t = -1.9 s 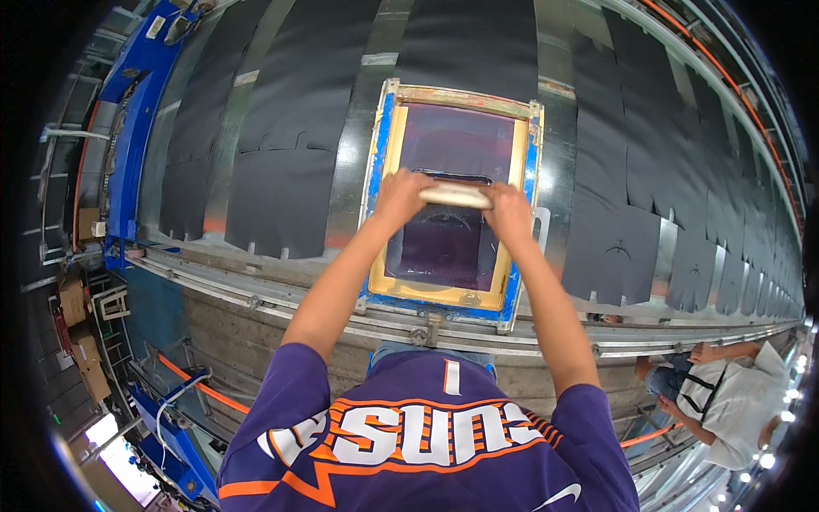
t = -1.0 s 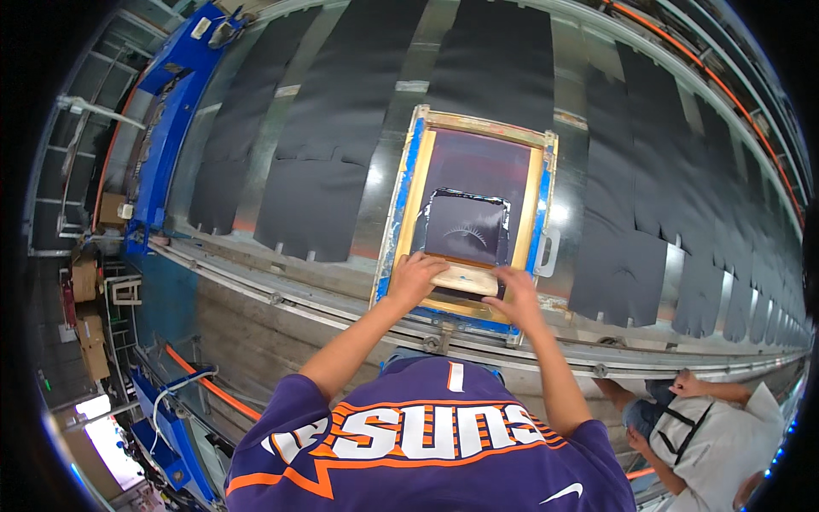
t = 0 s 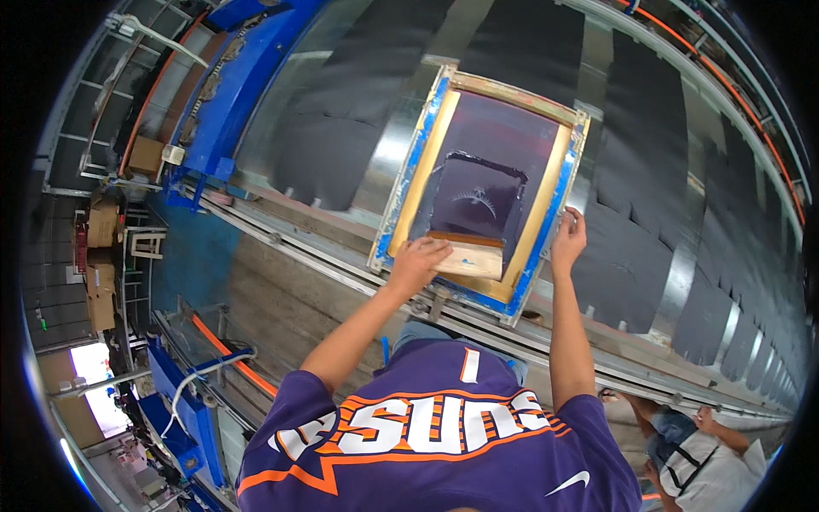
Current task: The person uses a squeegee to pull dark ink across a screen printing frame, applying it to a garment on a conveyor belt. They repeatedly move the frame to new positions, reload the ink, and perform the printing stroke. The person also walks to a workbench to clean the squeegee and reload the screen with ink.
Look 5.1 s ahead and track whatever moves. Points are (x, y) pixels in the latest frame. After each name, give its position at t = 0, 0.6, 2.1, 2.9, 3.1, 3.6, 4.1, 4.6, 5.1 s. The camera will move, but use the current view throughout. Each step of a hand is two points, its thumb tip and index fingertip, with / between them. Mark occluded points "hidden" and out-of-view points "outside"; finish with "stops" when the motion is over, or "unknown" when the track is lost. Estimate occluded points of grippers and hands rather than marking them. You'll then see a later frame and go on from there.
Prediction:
wooden squeegee: (465, 257) (479, 203) (476, 253) (340, 199) (330, 194) (319, 208) (336, 155) (342, 134) (331, 160)
screen printing frame with blue tape: (485, 188) (477, 189) (490, 197) (348, 147) (339, 145) (336, 145) (326, 140) stops
left hand: (433, 268)/(450, 249) (450, 200)/(463, 192) (460, 256)/(465, 246) (327, 208)/(334, 199) (318, 206)/(324, 193) (303, 216)/(311, 205) (317, 155)/(328, 148) (324, 134)/(332, 129) (306, 162)/(317, 152)
right hand: (567, 214)/(567, 211) (517, 216)/(527, 192) (582, 214)/(584, 213) (437, 149)/(445, 146) (425, 145)/(434, 143) (414, 158)/(421, 153) (355, 167)/(354, 150) (360, 144)/(359, 128) (370, 167)/(388, 156)

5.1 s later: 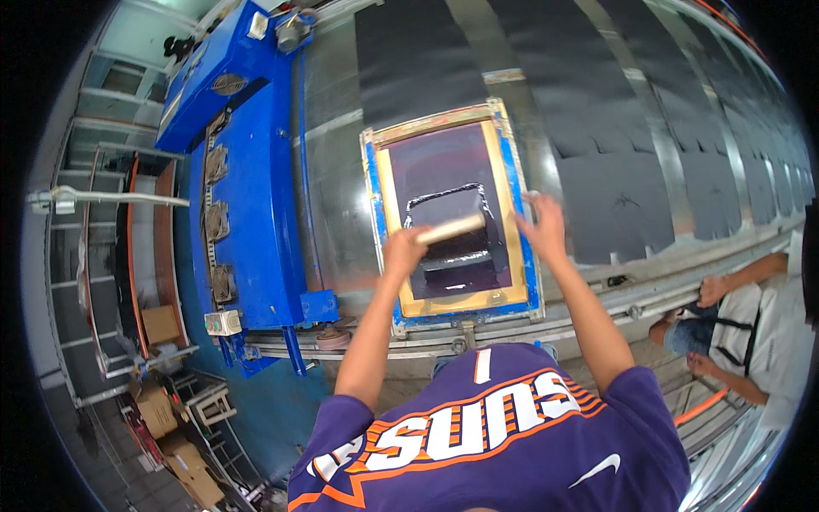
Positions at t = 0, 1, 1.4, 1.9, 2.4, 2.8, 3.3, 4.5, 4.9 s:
wooden squeegee: (450, 230) (388, 261) (310, 332) (201, 401) (207, 441) (196, 427) (176, 377) (142, 275) (139, 241)
screen printing frame with blue tape: (448, 211) (442, 207) (362, 267) (196, 354) (184, 401) (176, 394) (166, 344) (152, 249) (148, 216)
left hand: (420, 247)/(428, 229) (379, 275)/(385, 270) (299, 354)/(319, 331) (206, 420)/(215, 401) (211, 452)/(216, 444) (200, 438)/(206, 432) (175, 388)/(182, 383) (141, 285)/(149, 281) (137, 251)/(146, 246)
right hand: (514, 218)/(524, 198) (543, 180)/(542, 175) (572, 199)/(564, 151) (199, 278)/(202, 269) (160, 338)/(165, 341) (155, 342)/(159, 342) (163, 300)/(165, 298) (159, 214)/(168, 208) (155, 187)/(163, 181)

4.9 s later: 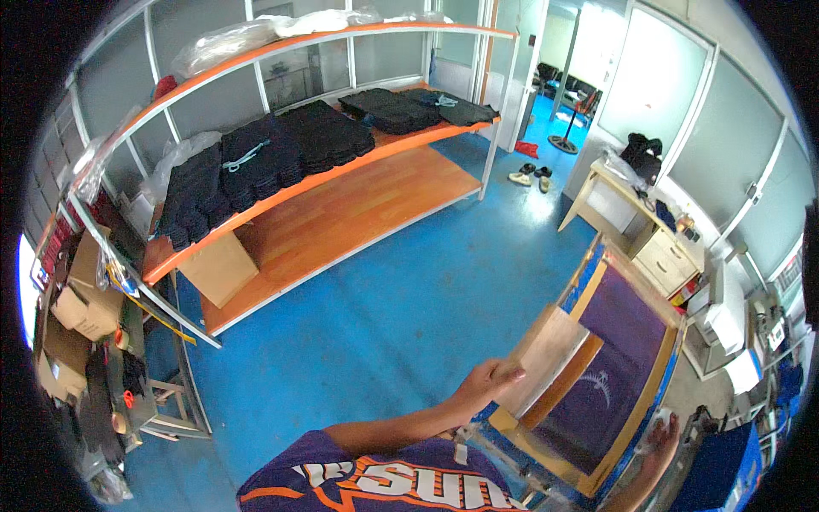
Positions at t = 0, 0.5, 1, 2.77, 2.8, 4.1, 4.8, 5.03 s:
wooden squeegee: (546, 366) (570, 262) (608, 246) (636, 180) (636, 181) (664, 213) (690, 249) (691, 257)
screen printing frame with blue tape: (599, 371) (603, 297) (630, 288) (643, 191) (643, 191) (674, 234) (694, 294) (690, 302)
left hand: (522, 371)/(516, 371) (553, 261)/(550, 276) (596, 238)/(591, 254) (632, 179)/(628, 191) (631, 180)/(627, 191) (662, 211)/(656, 224) (684, 243)/(680, 253) (686, 251)/(682, 261)
right hand: (678, 419)/(671, 412) (687, 351)/(683, 346) (669, 304)/(666, 306) (615, 201)/(611, 206) (615, 201)/(610, 205) (668, 238)/(663, 242) (720, 359)/(718, 370) (708, 366)/(705, 371)

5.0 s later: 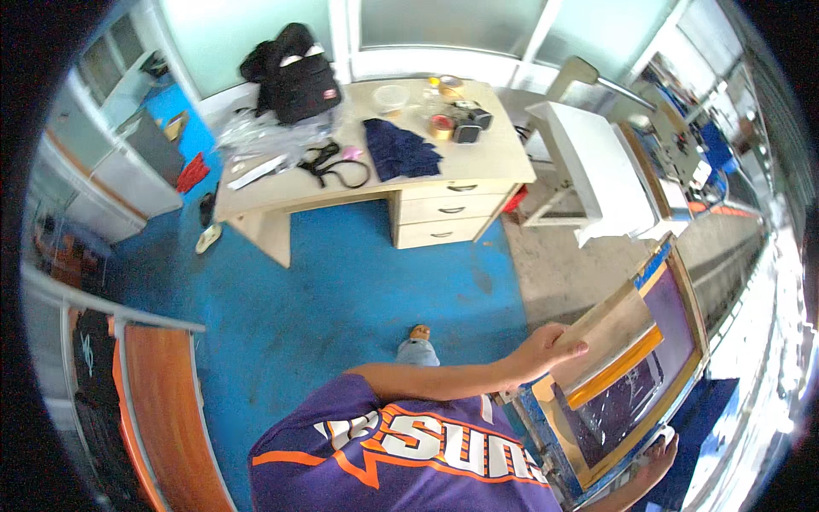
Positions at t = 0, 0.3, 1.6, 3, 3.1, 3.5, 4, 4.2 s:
wooden squeegee: (604, 346) (612, 314) (686, 217) (741, 278) (743, 280) (736, 278) (726, 330) (711, 353)
screen printing frame with blue tape: (617, 371) (625, 361) (695, 275) (728, 318) (727, 321) (729, 318) (711, 365) (695, 380)
left hand: (586, 343)/(578, 351) (594, 308)/(585, 316) (683, 205)/(674, 211) (733, 299)/(727, 304) (733, 297)/(728, 301) (739, 268)/(734, 271) (729, 320)/(724, 325) (716, 344)/(708, 349)
right hand: (674, 439)/(671, 429) (664, 453)/(665, 442) (728, 331)/(721, 330) (745, 334)/(741, 330) (743, 336)/(740, 333) (740, 334)/(737, 337) (710, 383)/(708, 389) (692, 399)/(690, 404)

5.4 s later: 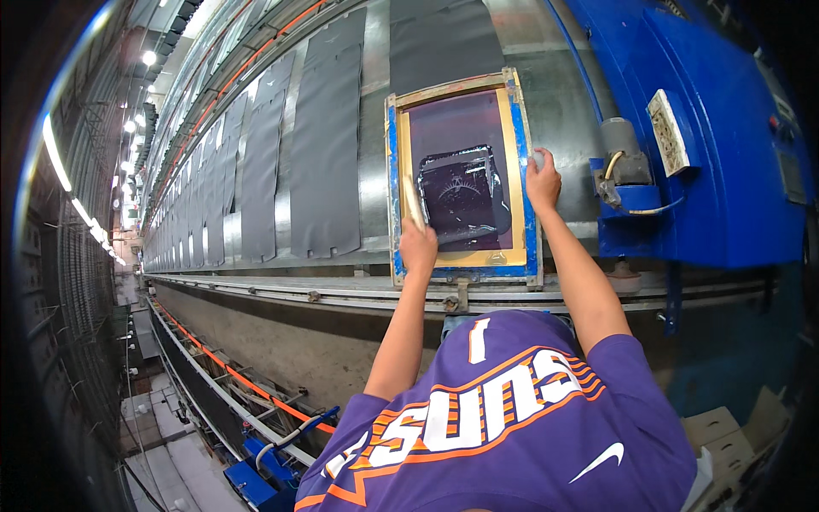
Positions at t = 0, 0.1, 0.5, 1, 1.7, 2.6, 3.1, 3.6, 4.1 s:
wooden squeegee: (415, 205) (427, 186) (453, 206) (460, 157) (459, 158) (465, 190) (377, 254) (329, 268) (326, 195)
screen printing frame with blue tape: (462, 175) (462, 176) (464, 174) (463, 177) (463, 177) (469, 177) (372, 192) (332, 204) (327, 207)
left hand: (427, 227)/(411, 222) (434, 211)/(420, 201) (429, 221)/(435, 205) (434, 168)/(442, 155) (437, 173)/(442, 159) (444, 215)/(451, 192) (361, 273)/(365, 253) (318, 280)/(320, 264) (313, 205)/(319, 195)
right hand: (530, 159)/(536, 149) (528, 158)/(535, 148) (539, 152)/(539, 145) (489, 159)/(481, 138) (494, 163)/(485, 149) (548, 148)/(545, 149) (442, 161)/(445, 158) (383, 182)/(389, 179) (340, 193)/(339, 183)

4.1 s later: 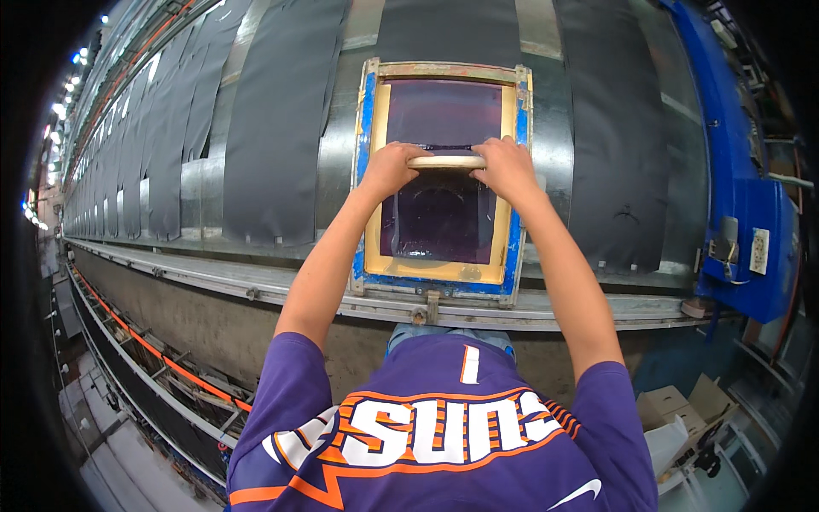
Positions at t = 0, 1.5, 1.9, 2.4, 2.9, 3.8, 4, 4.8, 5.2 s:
wooden squeegee: (447, 163) (435, 243) (307, 238) (276, 259) (281, 170) (283, 201) (283, 230) (204, 234) (176, 236)
screen printing frame with blue tape: (442, 179) (437, 178) (303, 172) (281, 180) (259, 179) (259, 179) (259, 179) (189, 190) (163, 195)
left hand: (413, 171)/(428, 157) (403, 254)/(419, 234) (287, 254)/(293, 231) (259, 265)/(267, 247) (259, 178)/(272, 162) (262, 204)/(274, 191) (262, 235)/(273, 221) (197, 247)/(196, 229) (170, 246)/(170, 232)
right hand: (480, 169)/(477, 152) (541, 153)/(542, 150) (396, 149)/(403, 147) (349, 159)/(358, 157) (303, 178)/(298, 160) (306, 207)/(297, 192) (303, 243)/(298, 224) (238, 162)/(247, 159) (198, 179)/(204, 177)

